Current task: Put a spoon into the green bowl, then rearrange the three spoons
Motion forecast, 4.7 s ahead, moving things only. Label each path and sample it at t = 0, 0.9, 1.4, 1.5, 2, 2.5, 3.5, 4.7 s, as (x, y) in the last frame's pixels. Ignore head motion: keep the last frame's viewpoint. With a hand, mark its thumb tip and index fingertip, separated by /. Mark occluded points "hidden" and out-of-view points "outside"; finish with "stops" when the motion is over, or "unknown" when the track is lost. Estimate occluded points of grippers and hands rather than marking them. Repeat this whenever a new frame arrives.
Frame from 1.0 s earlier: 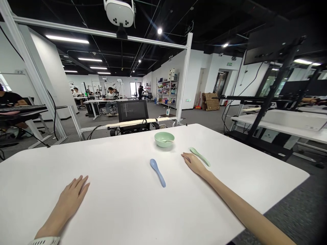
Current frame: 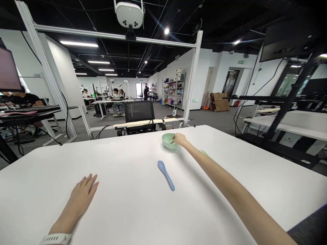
beige spoon: (172, 142) (204, 156) (191, 162) (192, 162) (191, 163) (194, 158) (207, 157) (211, 159)
green spoon: (205, 154) (203, 158) (190, 164) stops
right hand: (174, 141)/(172, 139) (204, 161)/(209, 163) (191, 166)/(197, 170) (191, 166)/(197, 170) (189, 166)/(193, 169) (190, 161)/(198, 159) (207, 158)/(209, 158) (192, 163)/(189, 162)

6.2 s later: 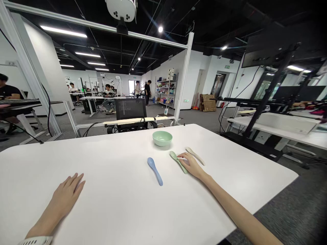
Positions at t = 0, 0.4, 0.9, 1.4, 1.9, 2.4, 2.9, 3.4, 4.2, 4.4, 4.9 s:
beige spoon: (195, 155) (195, 155) (195, 155) (195, 155) (194, 152) (167, 137) (165, 140) (166, 140) (165, 140) (164, 137) (161, 128)
right hand: (179, 158)/(177, 159) (181, 158)/(177, 154) (181, 158)/(177, 154) (185, 155)/(181, 151) (196, 152)/(194, 153) (170, 136)/(168, 136) (166, 135)/(166, 136) (180, 156)/(176, 153) (164, 136)/(166, 137) unknown

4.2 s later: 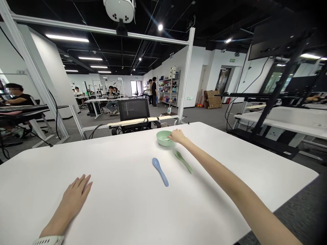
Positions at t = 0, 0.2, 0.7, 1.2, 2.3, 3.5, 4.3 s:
beige spoon: (169, 140) (168, 136) (165, 128) (159, 157) (204, 145) (167, 162) (158, 169)
blue spoon: (160, 171) (160, 171) (160, 171) (160, 169) (200, 153) (203, 155) (203, 155)

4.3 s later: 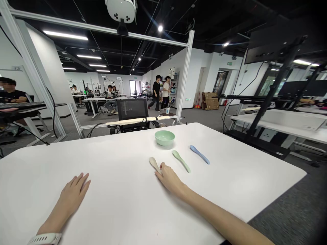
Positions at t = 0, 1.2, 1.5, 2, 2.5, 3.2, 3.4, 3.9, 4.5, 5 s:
beige spoon: (157, 168) (159, 168) (159, 169) (159, 169) (159, 169) (159, 169) (159, 169) (164, 150) (166, 139) (168, 140)
right hand: (159, 172)/(159, 170) (159, 171)/(160, 170) (161, 159)/(166, 161) (184, 154)/(178, 152) (183, 155)/(178, 152) (179, 151)/(176, 148) (161, 162)/(160, 159) (166, 156)/(162, 154) (169, 137)/(166, 139) (184, 151)/(178, 149)

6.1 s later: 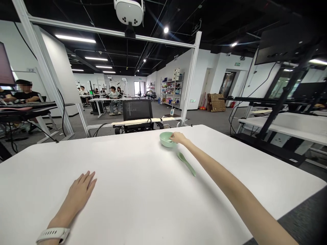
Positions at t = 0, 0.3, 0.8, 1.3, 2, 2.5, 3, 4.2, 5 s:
beige spoon: (170, 140) (169, 141) (186, 137) (190, 156) (187, 156) (191, 161) (191, 161) (185, 161) (184, 161)
green spoon: (186, 163) (186, 163) (186, 163) (186, 163) (185, 161) (175, 163) (164, 167) (166, 171) (166, 171)
right hand: (171, 139)/(171, 140) (168, 140)/(169, 141) (187, 139)/(185, 137) (191, 157)/(191, 157) (186, 161)/(187, 160) (178, 165)/(176, 167) (166, 169)/(164, 169) (187, 162)/(186, 165) (185, 159)/(186, 160)

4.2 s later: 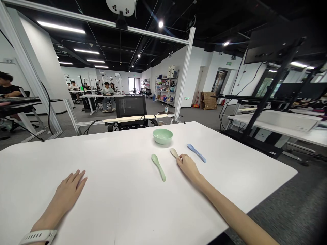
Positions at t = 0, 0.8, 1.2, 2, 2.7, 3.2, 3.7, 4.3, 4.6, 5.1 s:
beige spoon: (177, 157) (176, 156) (178, 158) (178, 158) (178, 158) (178, 158) (178, 158) (173, 137) (166, 135) (165, 138)
right hand: (179, 158)/(178, 160) (177, 155)/(178, 155) (161, 171)/(158, 165) (161, 173)/(158, 166) (173, 154)/(169, 151) (181, 154)/(177, 151) (181, 153)/(177, 150) (174, 139)/(173, 141) (167, 134)/(167, 136) (168, 131)/(168, 132)

